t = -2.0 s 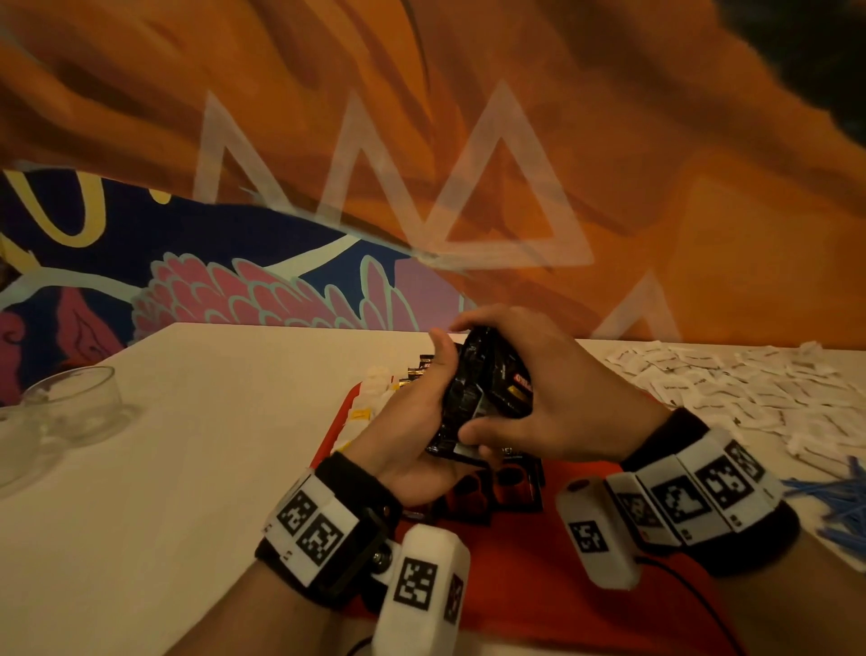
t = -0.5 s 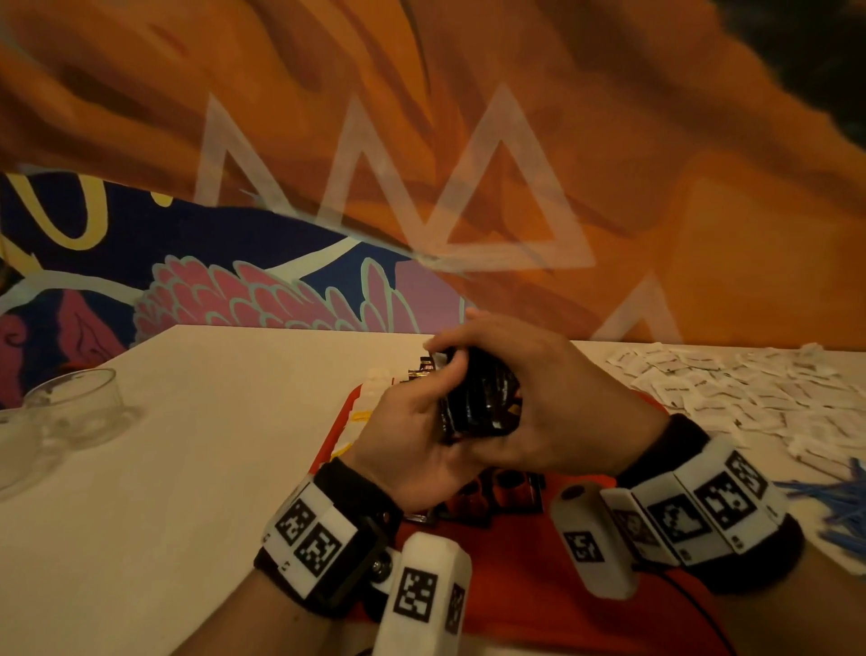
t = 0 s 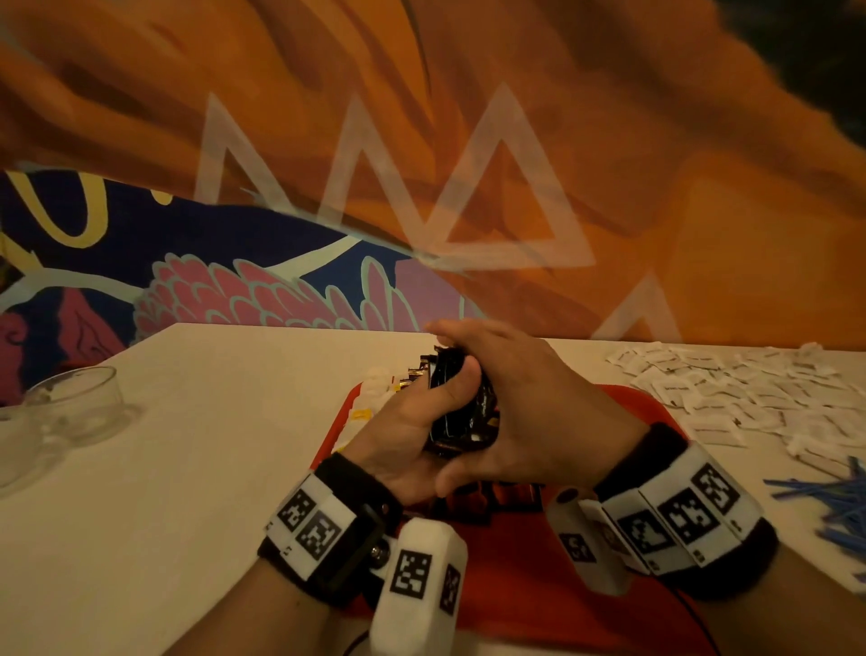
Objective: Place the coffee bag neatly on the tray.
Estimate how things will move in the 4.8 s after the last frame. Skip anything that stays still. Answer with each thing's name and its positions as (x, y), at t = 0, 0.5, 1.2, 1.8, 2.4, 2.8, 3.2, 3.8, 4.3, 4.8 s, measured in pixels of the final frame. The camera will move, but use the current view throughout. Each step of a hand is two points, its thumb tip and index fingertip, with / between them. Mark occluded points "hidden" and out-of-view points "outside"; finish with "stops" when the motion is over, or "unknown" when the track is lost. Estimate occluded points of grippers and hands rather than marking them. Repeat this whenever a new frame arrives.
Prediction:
stack of black coffee sachets: (463, 402) (469, 403) (444, 409) (404, 398) (377, 436) (376, 448) (375, 455) (408, 459) (361, 403) (346, 473)
black and red coffee sachet: hidden hidden (479, 351) (478, 381) (548, 483) (519, 484) (515, 489) (520, 510) hidden hidden
black and red coffee sachet: hidden hidden hidden hidden hidden hidden hidden (433, 429) (438, 423) (405, 465)
left hand: (487, 363)/(511, 358) (480, 343)/(523, 356) (472, 372)/(482, 344) (461, 389)/(443, 362) (415, 389)/(393, 389) (414, 401)/(394, 401) (415, 396)/(391, 414) (446, 450)/(453, 405) (416, 365)/(410, 390) (388, 397)/(390, 399)
right hand: (436, 494)/(420, 324) (446, 477)/(422, 318) (485, 367)/(485, 360) (477, 373)/(484, 330) (560, 476)/(570, 484) (525, 477)/(543, 473) (528, 478)/(544, 470) (435, 430)/(454, 413) (454, 425)/(443, 404) (418, 457)/(429, 454)

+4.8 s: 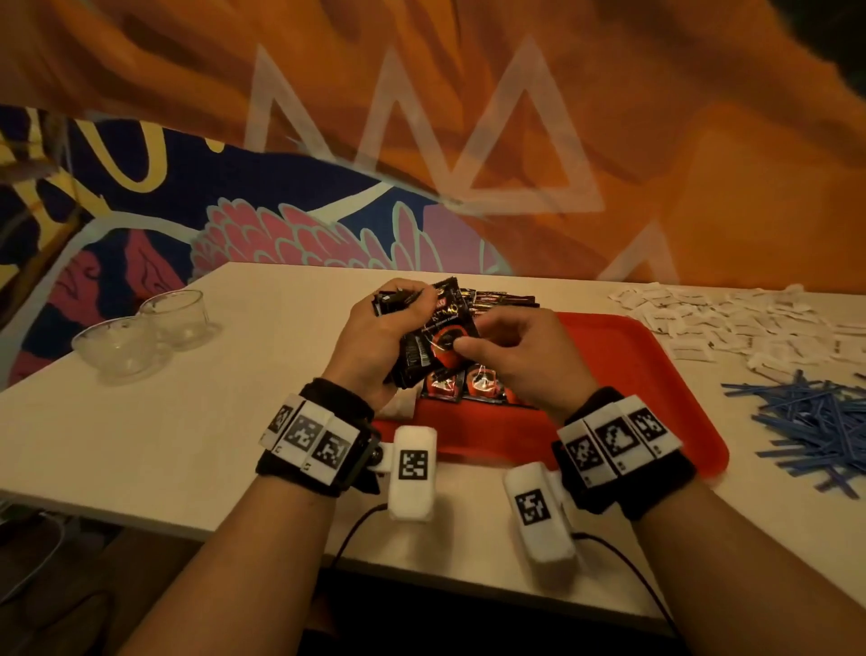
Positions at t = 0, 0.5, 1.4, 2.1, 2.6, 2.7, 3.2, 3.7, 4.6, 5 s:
stack of black coffee sachets: (406, 345) (391, 364) (362, 380) (391, 378) (394, 380) (395, 381) (398, 371) (408, 373) (392, 391) (400, 390)
black and red coffee sachet: (451, 329) (449, 360) (443, 382) stops
black and red coffee sachet: hidden hidden hidden hidden (431, 334) (439, 324) (436, 334) (440, 345) (480, 385) (480, 382)
left hand: (435, 294)/(436, 296) (418, 298)/(417, 318) (372, 327)/(364, 342) (407, 368)/(404, 323) (421, 332)/(411, 324) (417, 311)/(403, 334) (409, 314)/(421, 319) (423, 307)/(436, 333) (394, 325)/(398, 343) (406, 368)/(406, 344)
right hand: (454, 339)/(462, 335) (462, 373)/(465, 375) (451, 390)/(465, 396) (457, 359)/(470, 373) (443, 346)/(454, 340) (454, 338)/(455, 332) (439, 351)/(448, 334) (452, 356)/(448, 349) (489, 397)/(502, 401) (496, 391)/(506, 373)

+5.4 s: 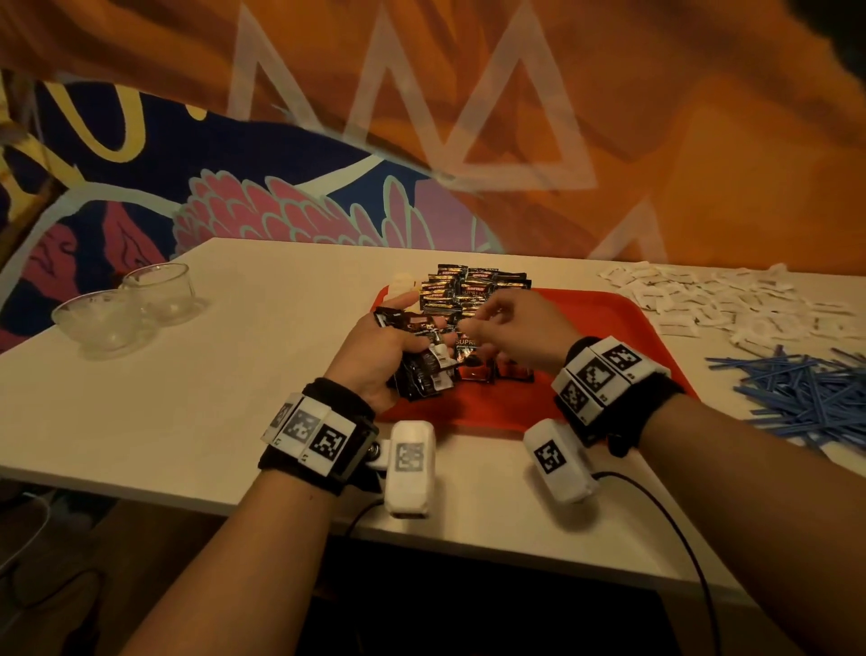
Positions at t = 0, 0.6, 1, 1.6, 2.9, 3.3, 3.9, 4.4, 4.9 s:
stack of black coffee sachets: (417, 360) (397, 314) (404, 338) (427, 346) (424, 356) (425, 356) (401, 304) (407, 330) (413, 333)
black and red coffee sachet: hidden (459, 296) (443, 292) (464, 320) (519, 355) (522, 369) stops
left hand: (425, 349)/(426, 297) (435, 279)/(426, 306) (410, 291)/(422, 289) (439, 274)/(465, 297) (441, 294)/(436, 301) (425, 360)/(443, 307) (443, 277)/(428, 296) (416, 271)/(429, 269) (421, 278)/(433, 287)
right hand: (457, 324)/(472, 323) (465, 310)/(463, 300) (438, 319)/(463, 304) (463, 327)/(465, 320) (529, 374)/(545, 361) (530, 361)/(551, 347) (459, 316)/(469, 308) (430, 325)/(455, 302) (469, 302)/(469, 299)

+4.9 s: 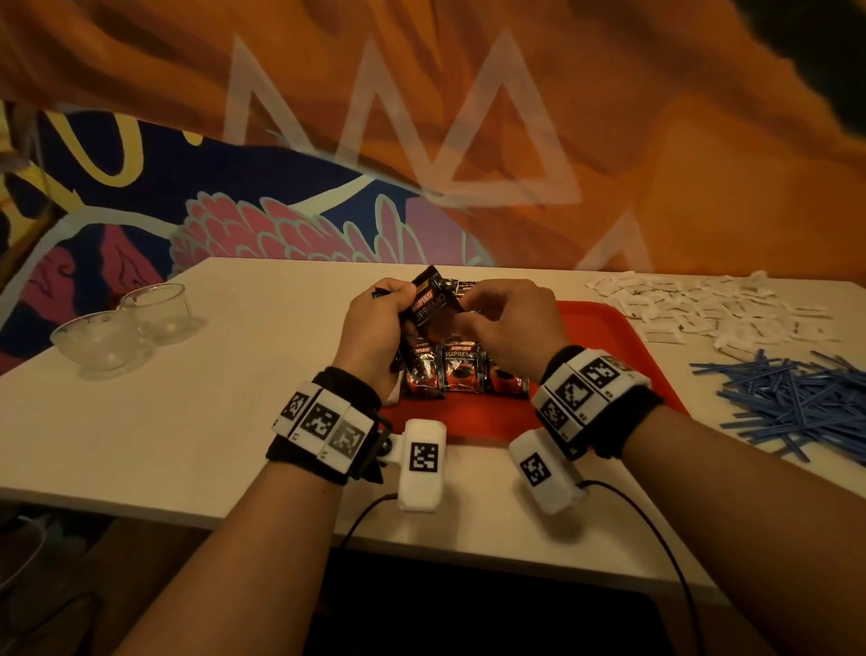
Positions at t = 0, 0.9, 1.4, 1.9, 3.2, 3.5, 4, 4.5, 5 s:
stack of black coffee sachets: (402, 346) (361, 370) (364, 372) (374, 364) (387, 359) (391, 359) (380, 361) (383, 360) (390, 336)
black and red coffee sachet: (434, 303) (415, 374) (409, 375) (418, 383) stops
black and red coffee sachet: hidden hidden hidden hidden (418, 320) (436, 329) (460, 376) (455, 380) (457, 387)
left hand: (409, 293)/(420, 302) (361, 319)/(363, 314) (363, 321)/(364, 316) (372, 349)/(380, 311) (405, 287)/(421, 292) (399, 281)/(402, 288) (389, 298)/(391, 301) (389, 325)/(397, 303) (411, 319)/(410, 289)
right hand: (456, 315)/(456, 312) (435, 385)/(445, 389) (428, 392)/(441, 394) (431, 364)/(445, 366) (433, 330)/(440, 328) (456, 346)/(462, 345) (478, 392)/(488, 394) (470, 390)/(486, 393) (424, 339)/(441, 347)

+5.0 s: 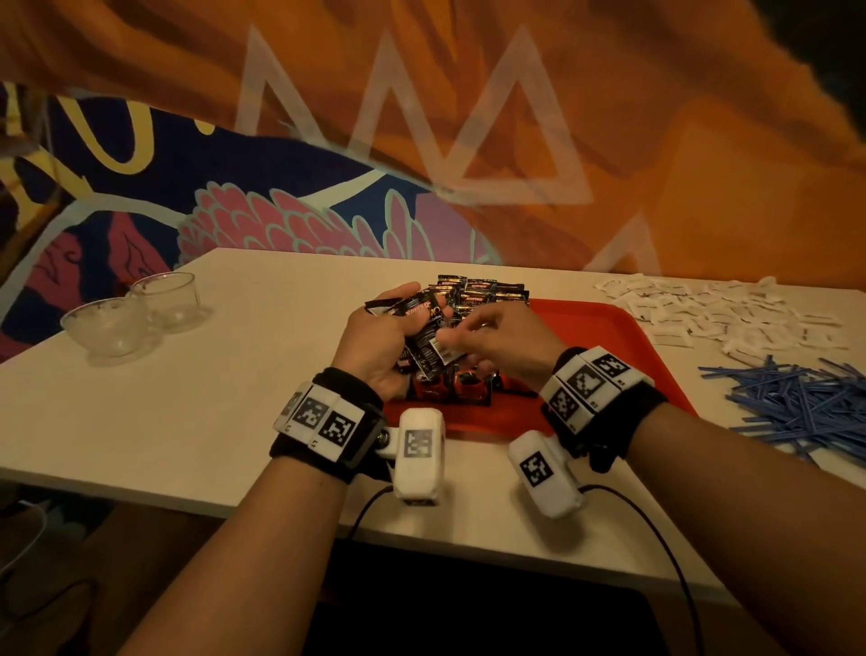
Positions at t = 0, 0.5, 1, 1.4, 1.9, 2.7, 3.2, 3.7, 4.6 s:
stack of black coffee sachets: (402, 330) (390, 294) (395, 298) hidden hidden hidden hidden hidden hidden
black and red coffee sachet: (433, 344) (434, 300) (447, 306) (489, 335) (511, 375) (513, 389) stops
black and red coffee sachet: hidden hidden hidden hidden hidden (434, 321) (458, 333) (448, 322) (463, 394)
left hand: (424, 314)/(423, 284) (432, 261)/(420, 288) (434, 288)/(436, 285) (416, 272)/(416, 284) (427, 290)/(425, 299) (437, 295)/(461, 273) (447, 314)/(453, 310) (445, 299)/(441, 292) (413, 301)/(409, 303)
right hand: (437, 334)/(453, 343) (434, 327)/(440, 316) (451, 330)/(450, 322) (501, 342)/(504, 346) (529, 391)/(537, 388) (442, 339)/(446, 342) (489, 318)/(471, 308) (459, 338)/(465, 330) (476, 402)/(485, 406)

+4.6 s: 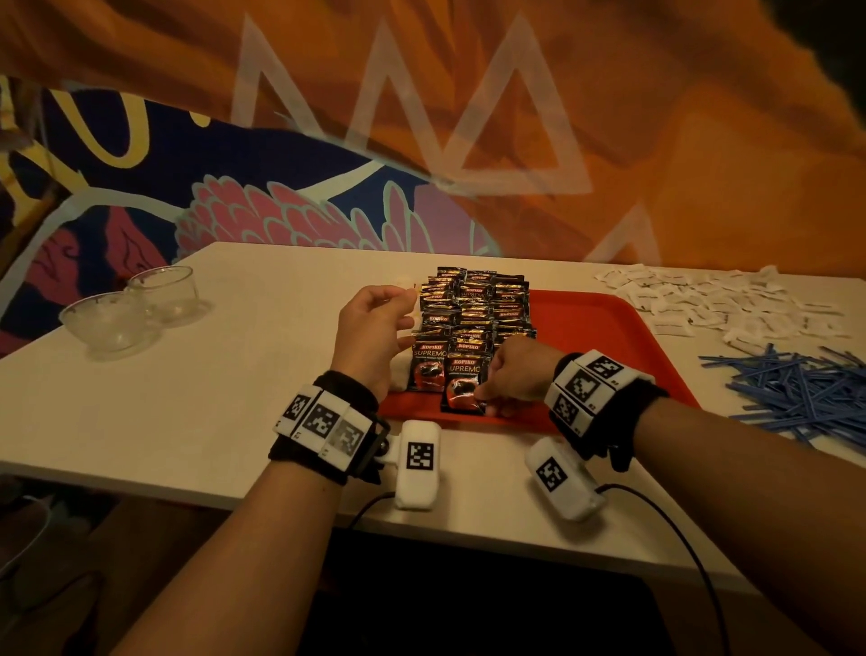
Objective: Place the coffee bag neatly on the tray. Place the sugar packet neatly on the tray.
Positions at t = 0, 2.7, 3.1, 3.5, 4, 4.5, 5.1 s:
black and red coffee sachet: (464, 385) (424, 424) hidden hidden hidden hidden hidden
bunch of white sugar packets: hidden hidden hidden (529, 262) (502, 275) (483, 270) (472, 257)
white sugar packet: hidden hidden hidden hidden hidden (534, 243) (513, 233)

